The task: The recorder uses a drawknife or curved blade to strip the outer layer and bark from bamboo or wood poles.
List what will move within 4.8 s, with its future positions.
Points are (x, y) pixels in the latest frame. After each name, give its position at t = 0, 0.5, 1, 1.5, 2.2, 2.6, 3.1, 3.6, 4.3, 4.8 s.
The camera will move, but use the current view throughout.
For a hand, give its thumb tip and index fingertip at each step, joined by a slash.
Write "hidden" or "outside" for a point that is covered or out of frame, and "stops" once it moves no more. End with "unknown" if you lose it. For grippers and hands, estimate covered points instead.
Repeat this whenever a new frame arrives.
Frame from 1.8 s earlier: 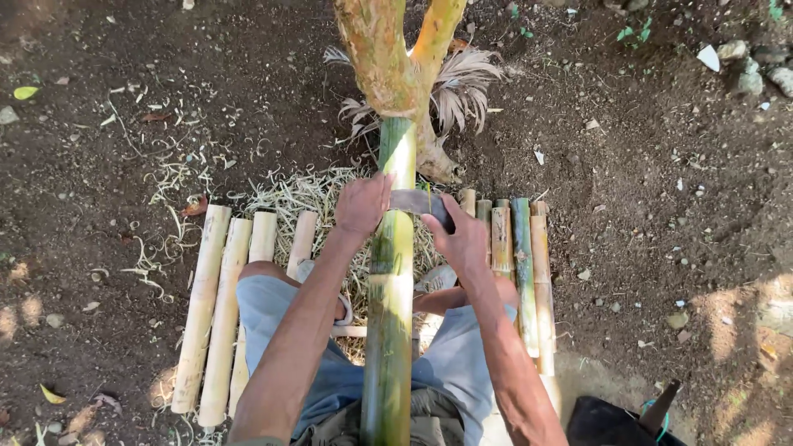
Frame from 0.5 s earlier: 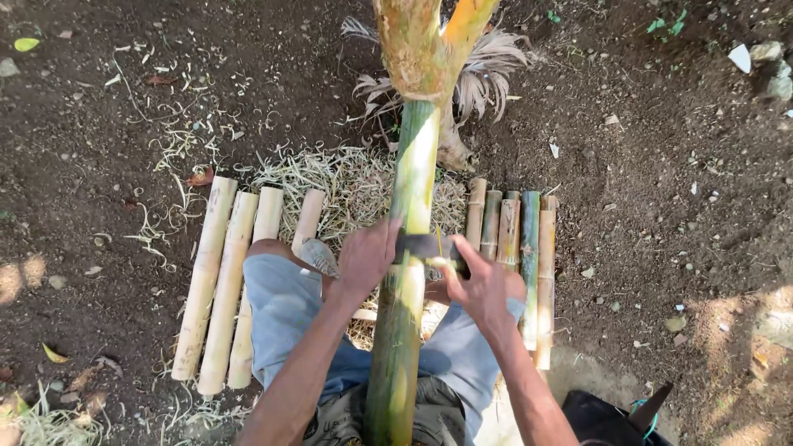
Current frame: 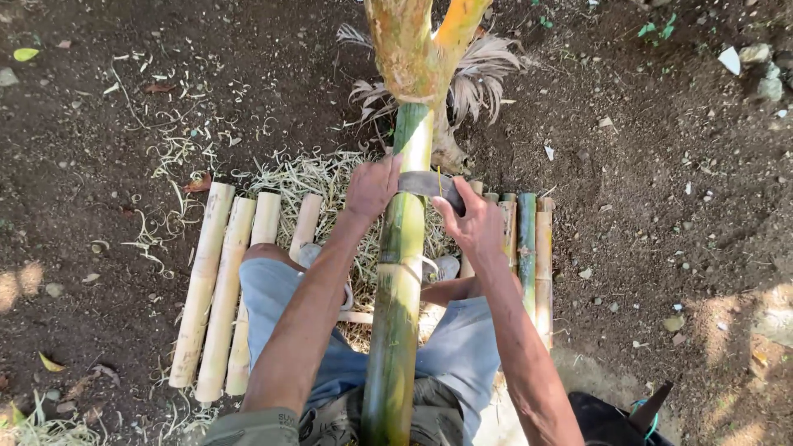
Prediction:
curved sickle knife: (439, 186) (438, 207) (436, 225) (436, 218) (431, 281) (442, 189) (433, 234) (434, 194) (427, 232) (420, 304)
left hand: (400, 157)/(395, 173) (399, 181)/(391, 196) (393, 201)/(389, 217) (393, 194)/(393, 198) (391, 257)/(386, 271) (400, 164)/(396, 182) (389, 213)/(388, 229) (393, 173)/(391, 193) (383, 216)/(387, 225) (372, 281)/(372, 290)
right hand: (434, 201)/(453, 181) (436, 223)/(449, 210) (434, 240)/(450, 219) (435, 229)/(450, 208) (431, 293)/(448, 271) (439, 201)/(456, 187) (428, 251)/(446, 238) (430, 205)/(451, 197) (423, 246)/(434, 232) (418, 318)/(434, 287)

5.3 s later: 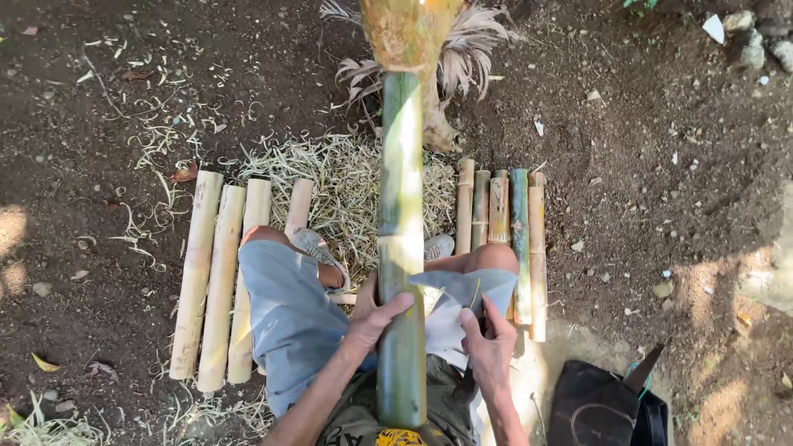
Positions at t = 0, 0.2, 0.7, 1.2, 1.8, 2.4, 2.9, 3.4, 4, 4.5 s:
curved sickle knife: (476, 292) (478, 283) (462, 254) (496, 226) (433, 159) (438, 166) (440, 238) (433, 265) (431, 155) (433, 238)
left hand: (408, 299)/(401, 272) (422, 293)/(387, 263) (423, 292)/(394, 264) (380, 265)/(352, 238) (391, 132)/(382, 131) (396, 140)/(385, 149) (402, 201)/(385, 223) (382, 245)/(375, 250) (392, 126)/(378, 147) (391, 207)/(378, 233)
right hand: (462, 314)/(470, 295) (466, 306)/(474, 287) (456, 273)/(464, 257) (488, 246)/(500, 241) (425, 164)/(443, 173) (428, 171)/(446, 162) (437, 242)/(449, 227) (427, 268)/(446, 254) (422, 162)/(440, 152) (424, 248)/(441, 235)

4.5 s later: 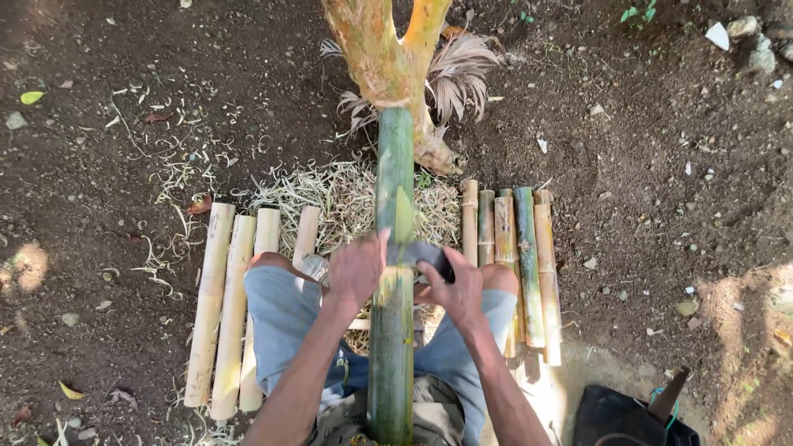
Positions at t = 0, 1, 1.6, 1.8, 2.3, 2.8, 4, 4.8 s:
curved sickle knife: (430, 255) (429, 203) (426, 218) (426, 265) (427, 293) (425, 173) (431, 326) (432, 232)
left hand: (387, 226)/(376, 252) (388, 176)/(378, 203) (382, 195)/(374, 216) (379, 242)/(372, 262) (381, 275)/(372, 288) (381, 150)/(376, 173) (381, 309)/(372, 324) (390, 209)/(381, 224)
right hand: (421, 265)/(439, 252) (421, 211)/(439, 201) (419, 228)/(437, 215) (420, 275)/(439, 256) (424, 300)/(435, 280) (419, 182)/(438, 174) (422, 330)/(440, 320) (423, 241)/(442, 228)

